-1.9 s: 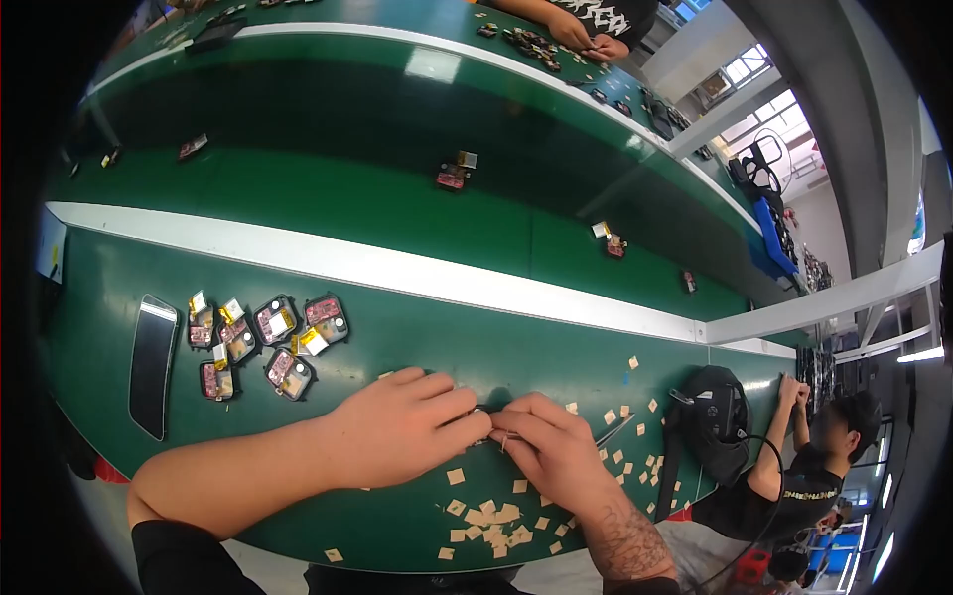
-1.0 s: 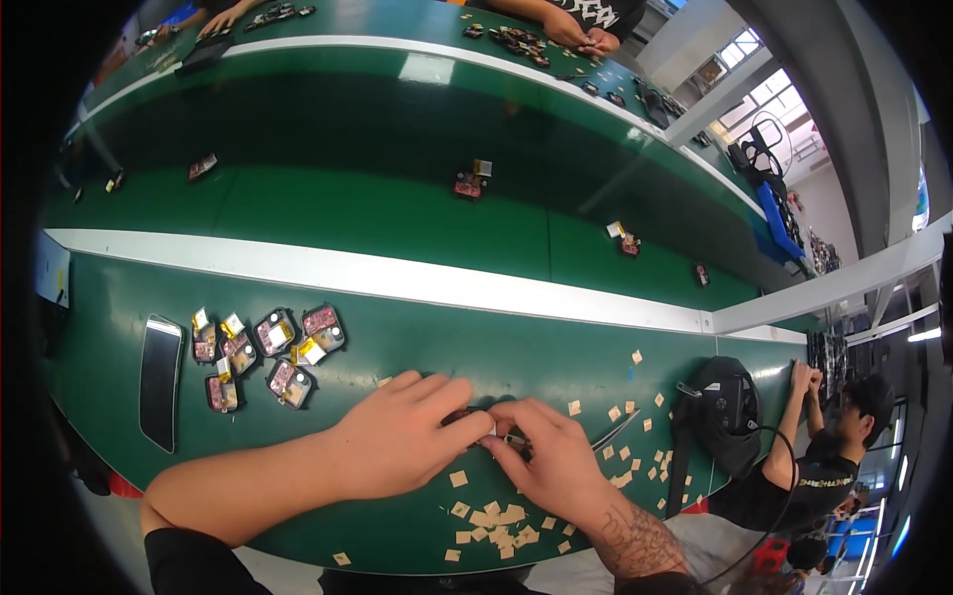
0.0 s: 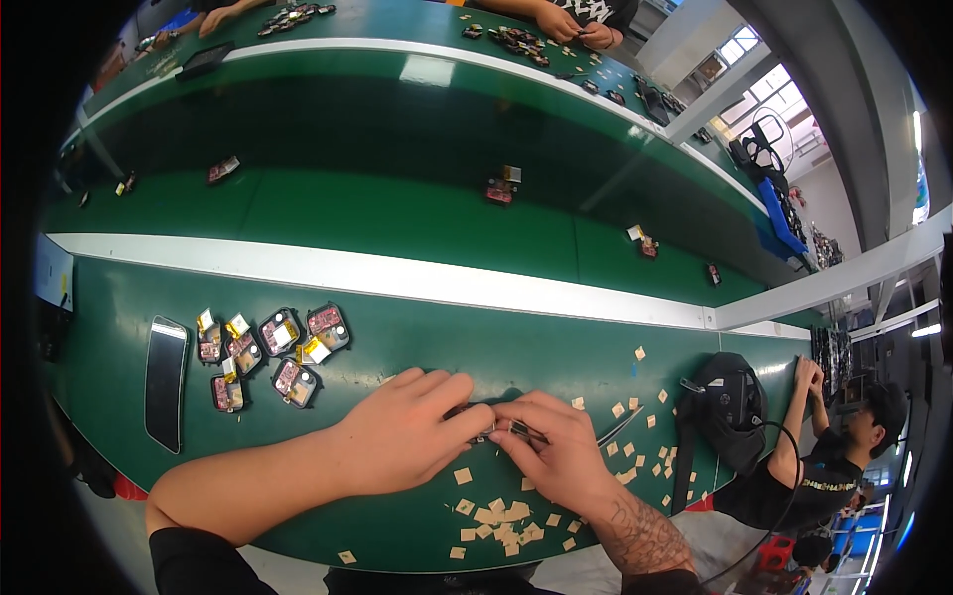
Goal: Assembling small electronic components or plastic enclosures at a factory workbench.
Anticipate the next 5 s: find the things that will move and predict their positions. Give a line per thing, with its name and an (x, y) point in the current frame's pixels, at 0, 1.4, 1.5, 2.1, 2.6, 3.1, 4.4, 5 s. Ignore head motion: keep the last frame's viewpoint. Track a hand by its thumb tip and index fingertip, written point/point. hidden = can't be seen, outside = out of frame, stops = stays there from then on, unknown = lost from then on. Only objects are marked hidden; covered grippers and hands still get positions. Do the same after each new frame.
small black electronic module with battery: (479, 421) (485, 421) (486, 426) (507, 434) (579, 252) (610, 240) stops
small black electronic module with battery: (648, 247) (648, 247) (648, 247) (648, 247) (648, 247) (648, 247) (498, 426) (501, 416)
metal tweezers: (526, 431) (519, 428) (521, 424) (515, 425) (551, 367) hidden (510, 414) (520, 413)
left hand: (457, 449)/(480, 422) (466, 449)/(478, 420) (465, 447)/(477, 418) (467, 441)/(456, 420) (489, 230)/(485, 207) (641, 260)/(666, 221) (432, 437)/(469, 354) (461, 443)/(503, 397)
right hand: (495, 437)/(490, 411) (491, 426)/(490, 409) (491, 422)/(491, 400) (495, 427)/(494, 410) (535, 375)/(539, 352) (472, 405)/(476, 389) (518, 426)/(496, 410) (504, 435)/(506, 427)

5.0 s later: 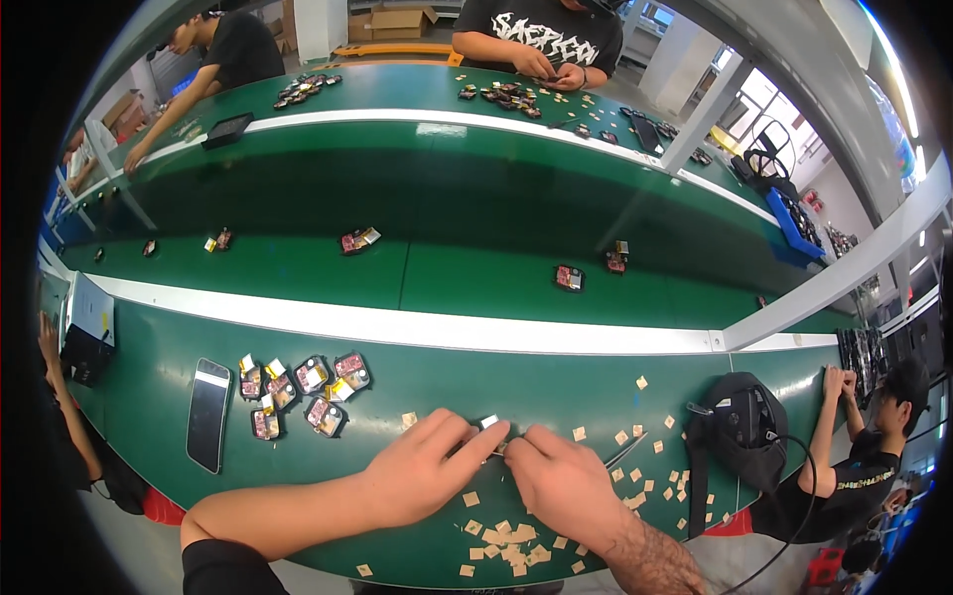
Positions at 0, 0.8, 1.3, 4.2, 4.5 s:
small black electronic module with battery: (488, 439) (497, 458) (487, 459) (541, 336) (576, 287)
left hand: (471, 472)/(504, 428) (478, 485)/(500, 454) (474, 485)/(484, 464) (513, 340)/(512, 328) (560, 272)/(558, 262)
right hand: (511, 465)/(512, 457) (503, 452)/(500, 432) (519, 466)/(509, 448) (534, 403)/(545, 386) (496, 422)/(495, 405)

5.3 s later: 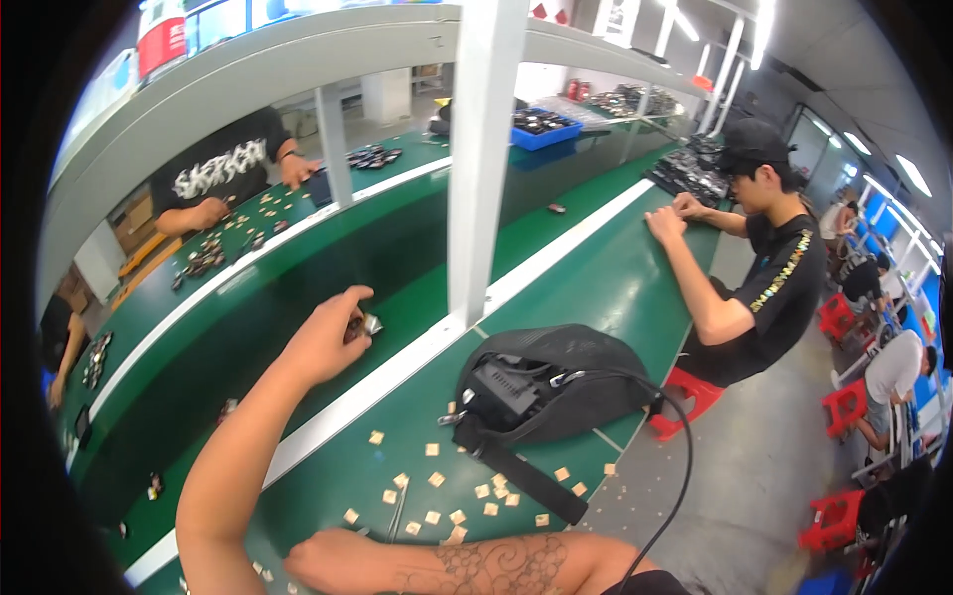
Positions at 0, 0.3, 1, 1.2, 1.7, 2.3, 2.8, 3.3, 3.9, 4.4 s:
small black electronic module with battery: (362, 323) (314, 488) (353, 542) (354, 548) (364, 552) (353, 560) (352, 568) (344, 567) stops
metal tweezers: hidden hidden (324, 551) (325, 553) (330, 557) (336, 563) (342, 567) (348, 560) (349, 559) (345, 568)
left hand: (361, 347)/(364, 300) (296, 513)/(286, 469) (316, 576)/(274, 530) (314, 580)/(277, 533) (325, 591)/(295, 552) (325, 589)/(295, 558) (328, 591)/(301, 563) outside/(322, 583) stops
right hand: (305, 575)/(310, 572) (331, 583)/(324, 578) (322, 553)/(304, 551) (334, 562)/(311, 558) (342, 570)/(323, 568) (331, 571)/(321, 563) (341, 570)/(318, 563) (345, 569)/(324, 561) (338, 568)/(325, 558) (337, 575)/(319, 563)

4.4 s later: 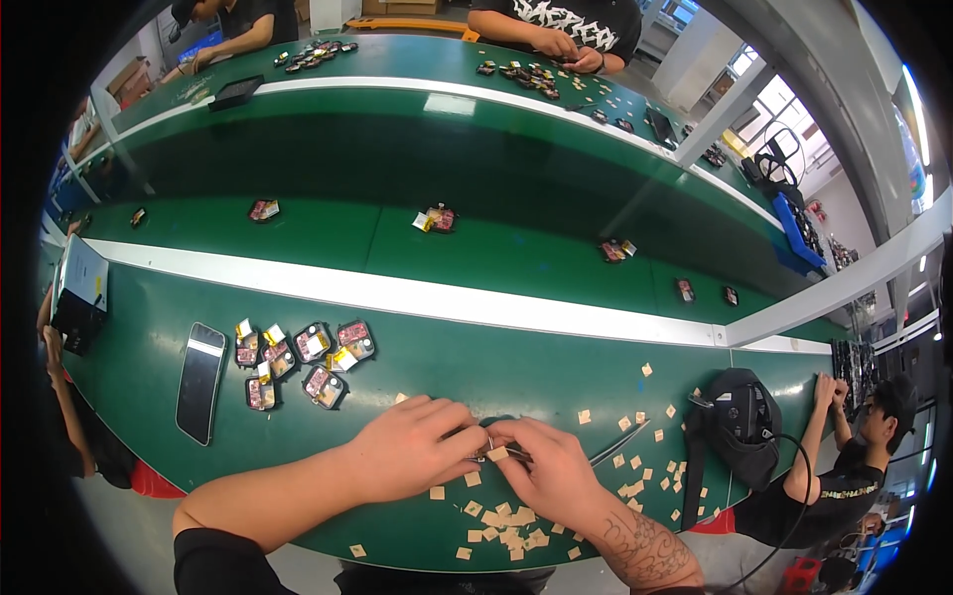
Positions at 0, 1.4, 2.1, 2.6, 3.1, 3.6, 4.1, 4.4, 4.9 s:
small black electronic module with battery: (490, 439) (550, 417) (633, 310) (664, 262) stops
small black electronic module with battery: (615, 251) (615, 251) (617, 247) (527, 300) (470, 420) (496, 422) (483, 419) (484, 418) (494, 426)
metal tweezers: (518, 454) hidden hidden hidden hidden hidden hidden hidden (500, 433)
left hand: (473, 471)/(473, 444) (442, 409)/(455, 389) (624, 263)/(642, 224) (529, 326)/(581, 272) (464, 442)/(491, 385) (464, 450)/(503, 404) (467, 448)/(502, 401) (468, 452)/(502, 403) (467, 450)/(497, 398)
right hand: (495, 453)/(490, 430) (489, 423)/(500, 399) (476, 419)/(477, 406) (461, 413)/(473, 404) (513, 437)/(500, 415) (527, 442)/(513, 432) (526, 450)/(511, 431) (513, 445)/(506, 436) (512, 445)/(507, 436)

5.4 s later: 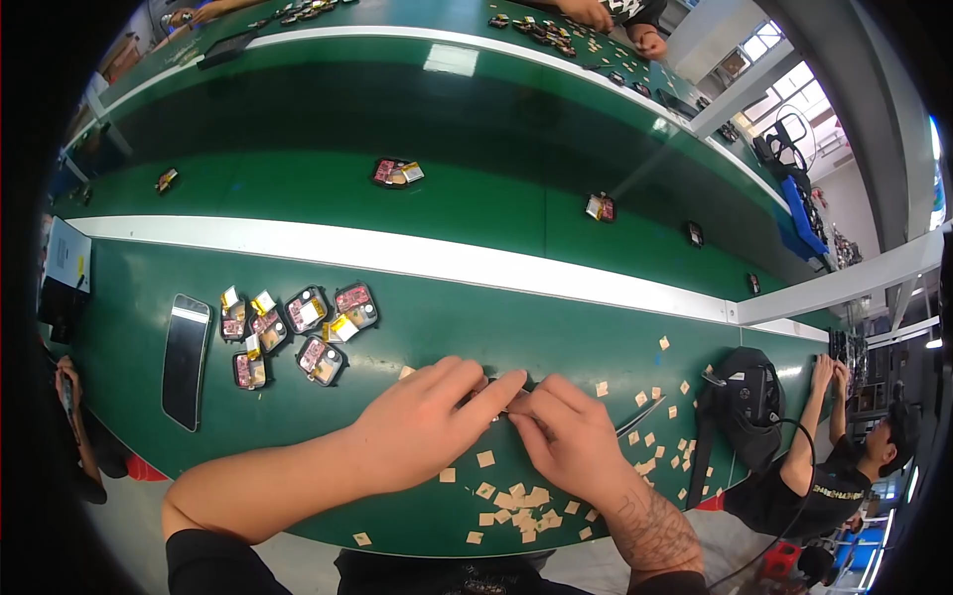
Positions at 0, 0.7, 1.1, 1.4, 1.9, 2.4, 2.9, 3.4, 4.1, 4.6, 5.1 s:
small black electronic module with battery: (500, 397) (499, 404) (493, 410) (488, 404) (486, 406) (486, 404) (492, 403) (491, 408) (503, 416) (508, 418) (563, 359)
metal tweezers: (524, 418) (545, 415) (534, 431) (540, 422) (544, 423) (529, 419) (530, 417) (531, 423) (521, 410) (526, 400) hidden
left hand: (477, 430)/(517, 377) (476, 431)/(511, 371) (474, 430)/(509, 374) (473, 431)/(490, 405) (461, 430)/(482, 419) (466, 433)/(477, 414) (475, 434)/(480, 415) (481, 439)/(486, 416) (478, 436)/(487, 411) (474, 423)/(480, 392) (475, 325)/(482, 308)
right hand: (520, 415)/(520, 408) (528, 418)/(533, 411) (515, 427)/(509, 407) (514, 418)/(508, 398) (520, 433)/(508, 407) (511, 420)/(498, 396) (507, 419)/(498, 394) (507, 421)/(498, 396) (501, 406)/(499, 391) (498, 405)/(497, 389) (520, 371)/(529, 356)

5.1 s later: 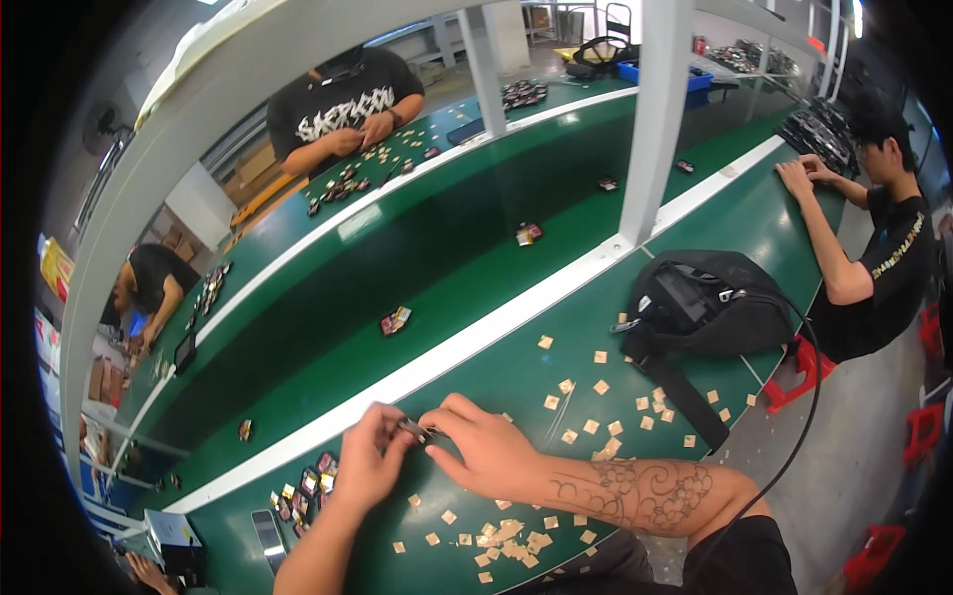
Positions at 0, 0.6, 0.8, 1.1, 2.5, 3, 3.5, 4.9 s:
small black electronic module with battery: (414, 431) (424, 306) (393, 327) stops
small black electronic module with battery: (529, 234) (529, 234) (529, 234) (549, 224) (451, 469) (464, 467) (470, 471) (455, 487)
left hand: (409, 432)/(402, 420) (425, 311)/(422, 281) (518, 264)/(512, 217) (543, 234)/(547, 213) (439, 501)/(430, 462) (449, 499)/(434, 465) (452, 499)/(439, 473) (442, 511)/(440, 496)
right hand: (433, 448)/(435, 434) (422, 460)/(432, 456) (426, 472)/(440, 464) (443, 472)/(441, 458) (465, 487)/(438, 485) (470, 477)/(448, 473) (471, 477)/(464, 472) (461, 482)/(446, 473)

